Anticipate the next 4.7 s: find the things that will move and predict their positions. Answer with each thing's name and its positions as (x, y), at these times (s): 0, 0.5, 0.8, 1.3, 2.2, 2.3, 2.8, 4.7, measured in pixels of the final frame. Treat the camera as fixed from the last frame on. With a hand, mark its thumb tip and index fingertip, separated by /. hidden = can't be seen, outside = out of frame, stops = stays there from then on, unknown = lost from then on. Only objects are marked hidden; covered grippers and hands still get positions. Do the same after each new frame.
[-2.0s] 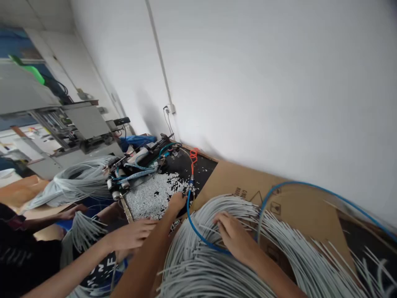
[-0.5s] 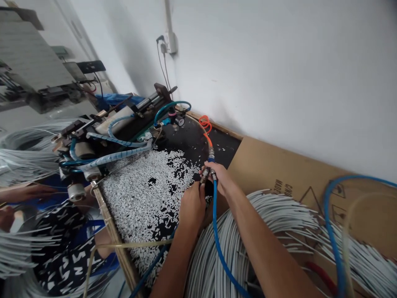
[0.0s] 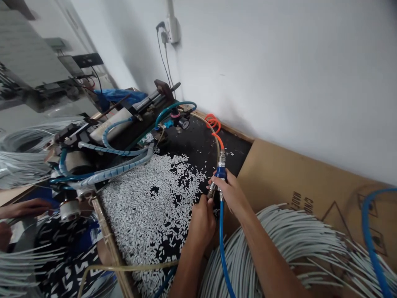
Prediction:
blue and metal air hose splitter: (221, 175) (222, 178) (222, 181) (214, 182) (222, 189) (222, 191) (221, 190) (224, 189)
translucent yellow air hose: (127, 268) (123, 272) (118, 270) (108, 272) (101, 275) (103, 276) (104, 278) (120, 272)
left hand: (207, 200)/(211, 208) (206, 201)/(213, 204) (211, 200)/(214, 202) (207, 201)/(214, 201) (211, 207)/(218, 208) (212, 208)/(220, 210) (212, 208)/(219, 210) (220, 208)/(223, 211)
right hand: (212, 176)/(213, 175) (210, 178)/(214, 177) (209, 170)/(214, 177) (191, 175)/(209, 175) (204, 180)/(218, 186) (206, 180)/(220, 188) (206, 179)/(219, 186) (214, 180)/(215, 186)

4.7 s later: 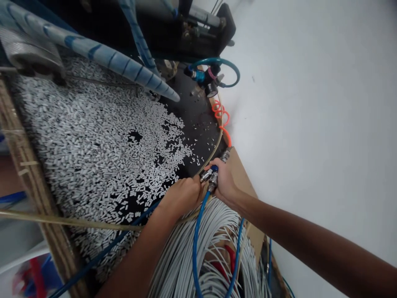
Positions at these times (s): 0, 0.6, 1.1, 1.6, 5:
blue and metal air hose splitter: (214, 171) (211, 163) (203, 164) (217, 150) (210, 170)
blue air hose: (196, 280) (196, 280) (196, 280) (196, 280) outside
translucent yellow air hose: (74, 222) (47, 209) (157, 235) stops
left hand: (202, 184)/(197, 186) (203, 169)/(206, 166) (196, 163)/(191, 175) (209, 150)/(201, 166) (191, 167)/(192, 177)
right hand: (210, 160)/(208, 166) (202, 155)/(202, 160) (229, 252)/(230, 231) outside (225, 184)/(213, 177)

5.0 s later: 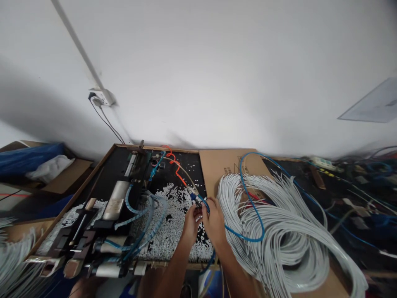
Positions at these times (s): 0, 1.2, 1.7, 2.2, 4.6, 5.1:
blue and metal air hose splitter: (198, 199) (194, 180) (220, 201) (206, 199) hidden (200, 205)
blue air hose: (257, 240) (257, 224) stops
translucent yellow air hose: (211, 277) (211, 277) (211, 277) (285, 271) hidden hidden
left hand: (194, 203)/(197, 207) (190, 171)/(194, 175) (217, 183)/(221, 192) (200, 188)/(209, 191) unknown

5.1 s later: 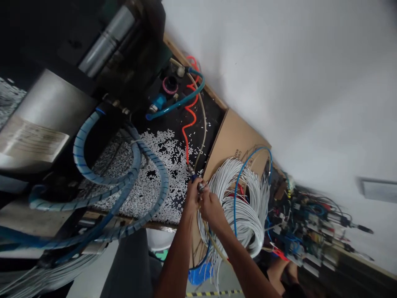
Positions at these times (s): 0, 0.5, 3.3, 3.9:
blue and metal air hose splitter: (197, 181) (198, 179) (207, 189) (204, 190)
translucent yellow air hose: hidden (225, 260) (217, 270) (217, 270)
left hand: (204, 171)/(201, 182) (206, 176)/(202, 180) (217, 204)/(210, 189) (213, 207)/(208, 191)

